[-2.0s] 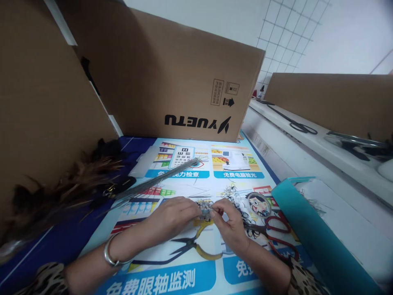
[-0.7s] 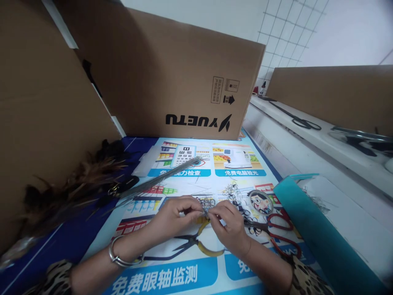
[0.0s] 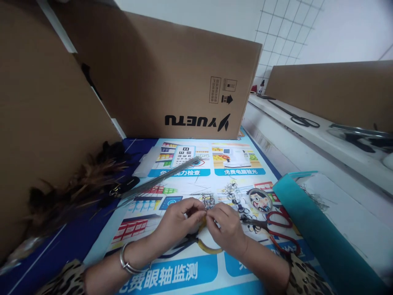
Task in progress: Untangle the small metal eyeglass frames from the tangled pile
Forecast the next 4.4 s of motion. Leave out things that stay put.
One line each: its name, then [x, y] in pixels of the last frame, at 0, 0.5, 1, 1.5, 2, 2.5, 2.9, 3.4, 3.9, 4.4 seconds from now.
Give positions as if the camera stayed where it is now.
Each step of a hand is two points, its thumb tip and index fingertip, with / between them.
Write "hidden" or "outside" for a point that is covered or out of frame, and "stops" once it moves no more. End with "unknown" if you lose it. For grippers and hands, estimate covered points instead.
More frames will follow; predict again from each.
tangled bunch of small metal pieces: [206, 214] [202, 210] [200, 217] [201, 212] [200, 207] [199, 210] [199, 212] [200, 213] [182, 187] [178, 188]
left hand: [202, 211]/[203, 211] [199, 205]/[197, 202] [201, 205]/[197, 204] [195, 209]/[195, 210] [192, 203]/[190, 202] [194, 200]/[190, 198] [193, 202]/[191, 198] [193, 203]/[191, 200] [178, 186]/[176, 185] [172, 185]/[174, 183]
right hand: [210, 216]/[205, 215] [212, 213]/[206, 202] [208, 215]/[203, 203] [210, 214]/[205, 206] [211, 210]/[206, 202] [210, 205]/[206, 202] [210, 204]/[207, 205] [209, 204]/[206, 206] [216, 201]/[214, 203] [217, 204]/[216, 206]

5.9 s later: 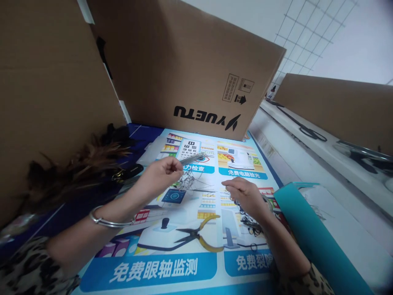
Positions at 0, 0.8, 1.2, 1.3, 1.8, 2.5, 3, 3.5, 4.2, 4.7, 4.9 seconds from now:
tangled bunch of small metal pieces: [187, 179] [200, 202] [201, 202] [201, 202] [201, 203] [198, 205] [197, 204] [199, 206] [197, 202] [206, 207] [207, 206]
left hand: [183, 173]/[182, 172] [199, 191]/[198, 193] [198, 195]/[199, 193] [199, 195]/[199, 192] [200, 195]/[199, 194] [201, 194]/[198, 193] [200, 195]/[197, 192] [201, 194]/[198, 190] [188, 192]/[195, 192] [195, 209]/[200, 208] [194, 223]/[198, 222]
right hand: [230, 187]/[223, 185] [208, 194]/[203, 189] [210, 195]/[204, 187] [210, 195]/[204, 187] [209, 194]/[203, 188] [206, 195]/[202, 190] [206, 197]/[199, 189] [208, 199]/[202, 199] [210, 200]/[202, 193] [217, 195]/[208, 191] [216, 194]/[207, 191]

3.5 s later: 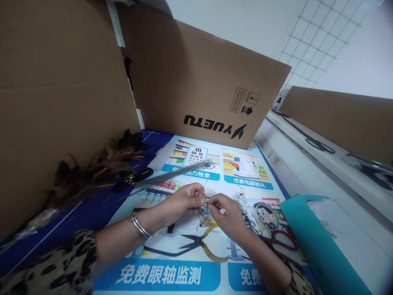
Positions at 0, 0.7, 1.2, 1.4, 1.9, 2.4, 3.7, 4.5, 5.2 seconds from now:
tangled bunch of small metal pieces: [205, 212] [204, 209] [211, 214] [213, 213] [214, 206] [211, 207] [211, 210] [210, 210] [212, 206]
left hand: [208, 200]/[205, 196] [195, 197]/[201, 198] [201, 215]/[207, 215] [200, 229]/[204, 228] [211, 203]/[218, 196] [206, 198]/[202, 206] [211, 215]/[203, 220] [213, 213]/[209, 220] [212, 210]/[206, 216]
right hand: [214, 206]/[209, 206] [216, 207]/[208, 199] [222, 203]/[214, 198] [222, 202]/[213, 198] [219, 202]/[214, 201] [224, 207]/[224, 203] [217, 208]/[212, 201] [209, 216]/[207, 208] [214, 210]/[214, 207]

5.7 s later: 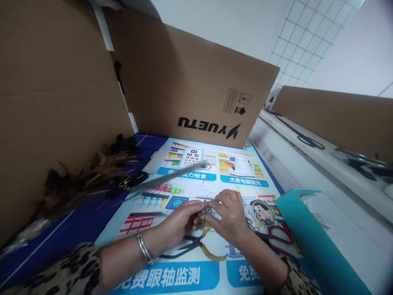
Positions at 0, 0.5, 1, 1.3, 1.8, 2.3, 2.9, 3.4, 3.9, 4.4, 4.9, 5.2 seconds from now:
tangled bunch of small metal pieces: [206, 210] [206, 207] [206, 207] [205, 208] [208, 208] [209, 207] [214, 207] [208, 208] [205, 210] stops
left hand: [206, 204]/[201, 214] [206, 203]/[207, 212] [205, 203]/[204, 212] [206, 204]/[203, 212] [212, 217]/[209, 215] [210, 207]/[210, 213] [199, 193]/[201, 192] [205, 207]/[207, 212] [202, 207]/[205, 212] [199, 204]/[201, 210] [204, 209]/[206, 207] [199, 209]/[203, 212]
right hand: [208, 210]/[209, 204] [210, 208]/[209, 204] [209, 208]/[208, 202] [208, 209]/[207, 202] [212, 209]/[209, 205] [214, 209]/[211, 208] [216, 205]/[214, 208] [213, 206]/[212, 208] [210, 210]/[208, 214] [213, 206]/[210, 207] [209, 207]/[208, 207] [215, 203]/[216, 202]

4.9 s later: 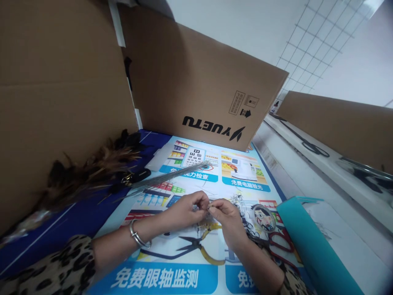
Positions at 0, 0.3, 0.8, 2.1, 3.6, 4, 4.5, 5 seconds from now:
tangled bunch of small metal pieces: [208, 218] [207, 215] [205, 223] [201, 233] [204, 205] [201, 191] [199, 191] [199, 193]
left hand: [206, 211]/[208, 209] [201, 211]/[205, 213] [206, 212]/[209, 215] [209, 224]/[210, 226] [199, 197]/[206, 202] [205, 197]/[202, 206] [205, 200]/[200, 204] [196, 199]/[198, 201]
right hand: [212, 210]/[211, 209] [218, 205]/[218, 205] [219, 212]/[218, 213] [219, 203]/[219, 206] [216, 194]/[215, 196] [207, 202]/[206, 202] [203, 210]/[197, 210] [204, 208]/[199, 209]

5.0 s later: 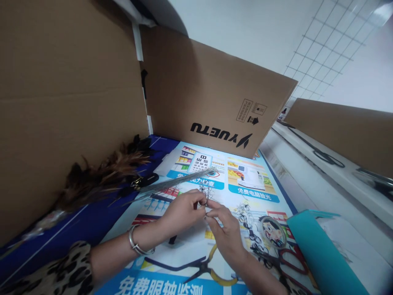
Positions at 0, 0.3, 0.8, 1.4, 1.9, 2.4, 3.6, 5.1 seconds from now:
tangled bunch of small metal pieces: [206, 202] [209, 205] [211, 212] [208, 218] [209, 218] [207, 223] [206, 227] [209, 215]
left hand: [202, 208]/[204, 210] [202, 206]/[207, 208] [207, 205]/[213, 206] [209, 207]/[210, 211] [209, 208]/[213, 209] [209, 208]/[212, 211] [211, 213]/[209, 215] [204, 210]/[208, 213]
right hand: [211, 218]/[205, 218] [213, 214]/[208, 214] [217, 210]/[214, 209] [217, 212]/[214, 214] [217, 214]/[213, 215] [216, 209]/[216, 211] [216, 215]/[216, 214] [215, 216]/[212, 214]

